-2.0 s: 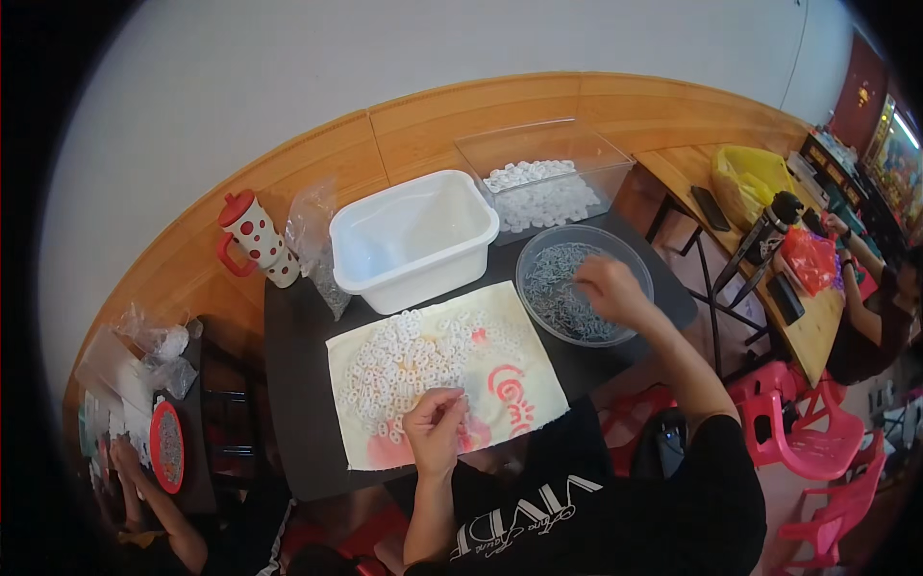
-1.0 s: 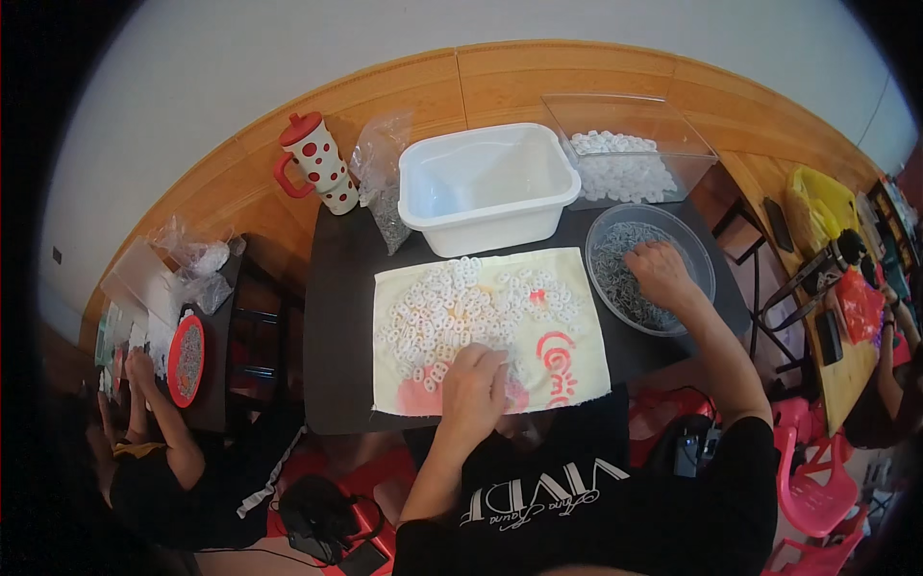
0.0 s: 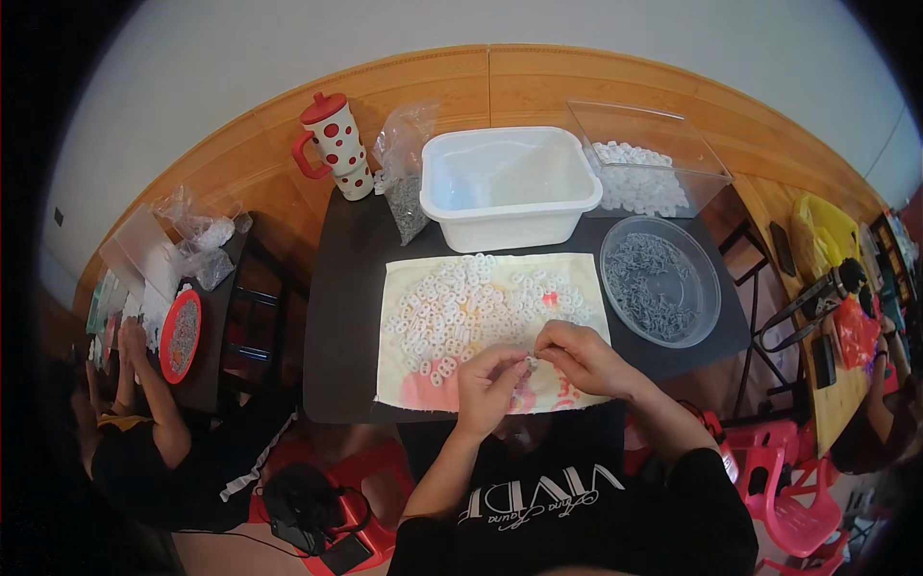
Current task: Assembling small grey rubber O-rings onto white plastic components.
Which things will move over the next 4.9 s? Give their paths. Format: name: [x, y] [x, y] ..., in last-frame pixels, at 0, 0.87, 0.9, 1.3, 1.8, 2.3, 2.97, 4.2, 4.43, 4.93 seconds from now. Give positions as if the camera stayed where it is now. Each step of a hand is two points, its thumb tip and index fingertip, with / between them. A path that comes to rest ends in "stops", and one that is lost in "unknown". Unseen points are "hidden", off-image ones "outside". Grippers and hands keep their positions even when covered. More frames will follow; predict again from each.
right hand: [545, 357]/[543, 351] [543, 352]/[542, 347] [548, 345]/[546, 339] [595, 302]/[585, 296] [577, 328]/[574, 317] [573, 334]/[573, 324] [581, 354]/[577, 348] [562, 361]/[560, 355] [550, 345]/[547, 339] [538, 349]/[533, 343]

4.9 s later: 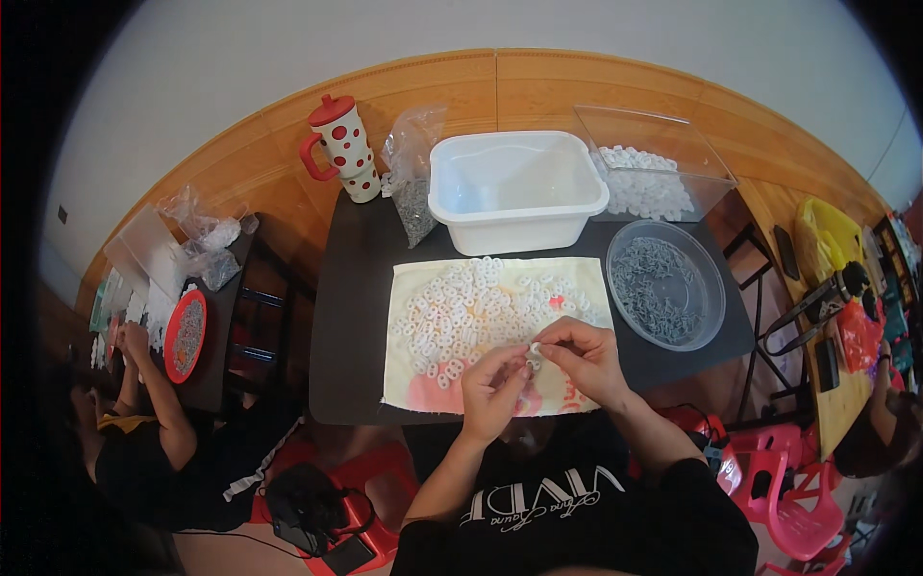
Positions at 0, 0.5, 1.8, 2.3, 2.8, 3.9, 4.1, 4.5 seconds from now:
left hand: [525, 369]/[526, 349] [524, 367]/[526, 348] [520, 388]/[532, 372] [520, 388]/[529, 375] [523, 382]/[532, 372] [457, 458]/[461, 454] [420, 485]/[419, 482] [429, 477]/[429, 475]
right hand: [544, 353]/[539, 347] [538, 361]/[535, 356] [546, 388]/[538, 381] [547, 389]/[537, 382] [548, 388]/[539, 381] [579, 441]/[577, 436] [616, 440]/[617, 437] [622, 472]/[623, 469]

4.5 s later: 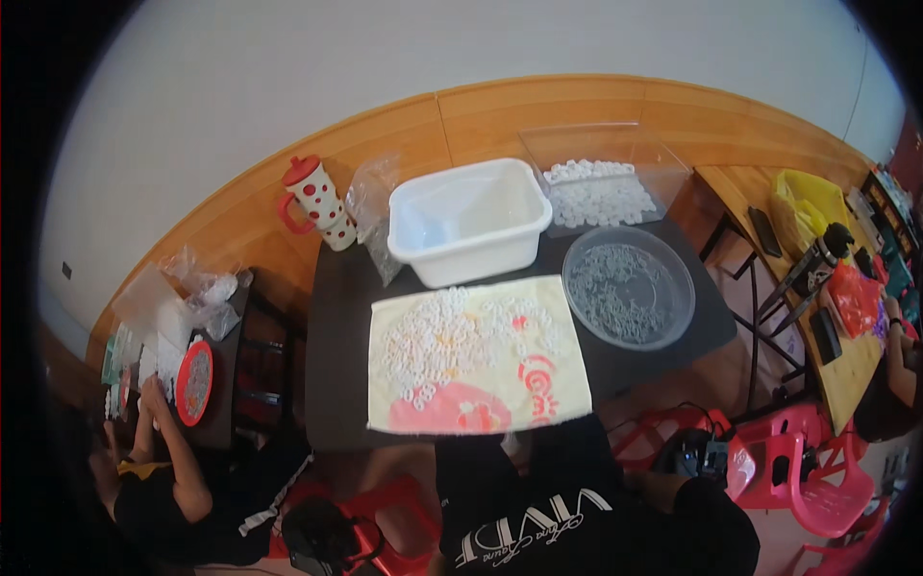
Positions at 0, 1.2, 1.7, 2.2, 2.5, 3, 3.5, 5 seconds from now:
left hand: [435, 502]/[436, 500] [437, 489]/[444, 489] [435, 494]/[441, 493] [481, 486]/[481, 473] [485, 482]/[492, 471] [498, 384]/[501, 372] [506, 388]/[509, 378] [501, 385]/[483, 352]
right hand: [637, 480]/[637, 477] [603, 456]/[603, 454] [611, 451]/[611, 447] [532, 366]/[531, 360] [529, 365]/[536, 363] [521, 391]/[514, 382] [626, 325]/[626, 317] [505, 374]/[505, 378]

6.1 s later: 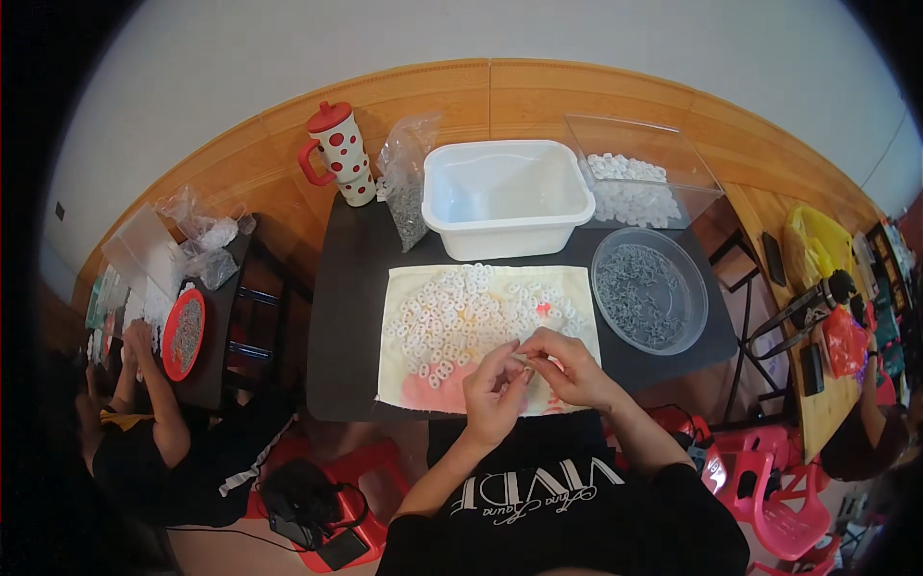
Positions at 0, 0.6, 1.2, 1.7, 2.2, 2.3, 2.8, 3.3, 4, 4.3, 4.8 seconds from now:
small white plastic piece: [521, 359] [519, 364] [521, 366] [535, 370] [532, 371] [531, 372] [527, 372] [538, 370] [536, 369] [535, 364] [526, 361]
small white plastic piece: hidden hidden hidden [544, 347] hidden hidden hidden [537, 354] [537, 361] [537, 358] [529, 357]
right hand: [534, 363]/[522, 351] [557, 339]/[553, 334] [555, 349]/[554, 343] [553, 348]/[544, 341] [551, 362]/[550, 356] [552, 362]/[550, 357] [557, 346]/[551, 339] [543, 357]/[538, 352] [546, 371]/[535, 356] [545, 368]/[535, 353] [544, 368]/[532, 360]

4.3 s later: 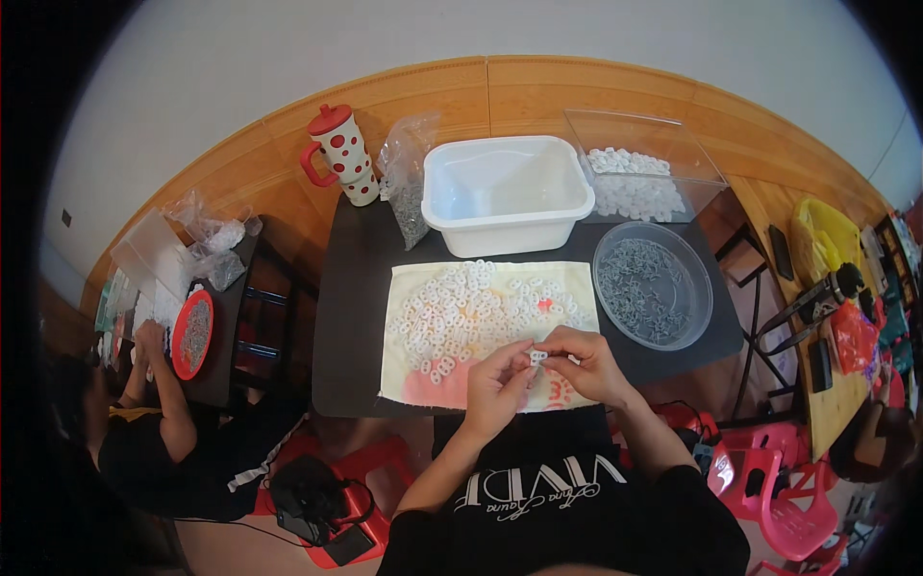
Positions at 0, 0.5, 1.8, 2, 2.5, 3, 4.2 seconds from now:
left hand: [530, 370]/[530, 340] [521, 362]/[528, 344] [512, 369]/[521, 365] [515, 365]/[523, 354] [529, 368]/[524, 366] [354, 430]/[343, 416] [487, 440]/[491, 418]
right hand: [547, 364]/[536, 349] [546, 364]/[534, 356] [538, 381]/[533, 370] [566, 339]/[563, 333] [658, 232]/[656, 232] [656, 286]/[645, 278] [630, 308]/[623, 298]

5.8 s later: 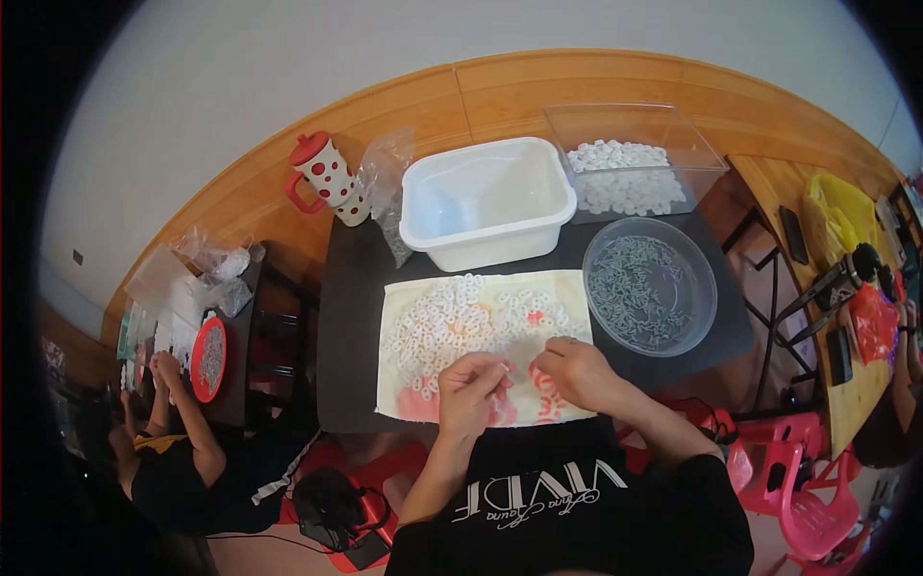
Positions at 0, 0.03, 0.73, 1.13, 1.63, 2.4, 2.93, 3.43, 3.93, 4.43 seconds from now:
right hand: [550, 375]/[543, 368] [551, 375]/[545, 368] [517, 373]/[513, 361] [519, 371]/[516, 360] [526, 372]/[520, 370] [525, 376]/[517, 373] [564, 353]/[561, 347] [555, 338]/[548, 330] [536, 345]/[532, 338] [535, 355]/[525, 346]

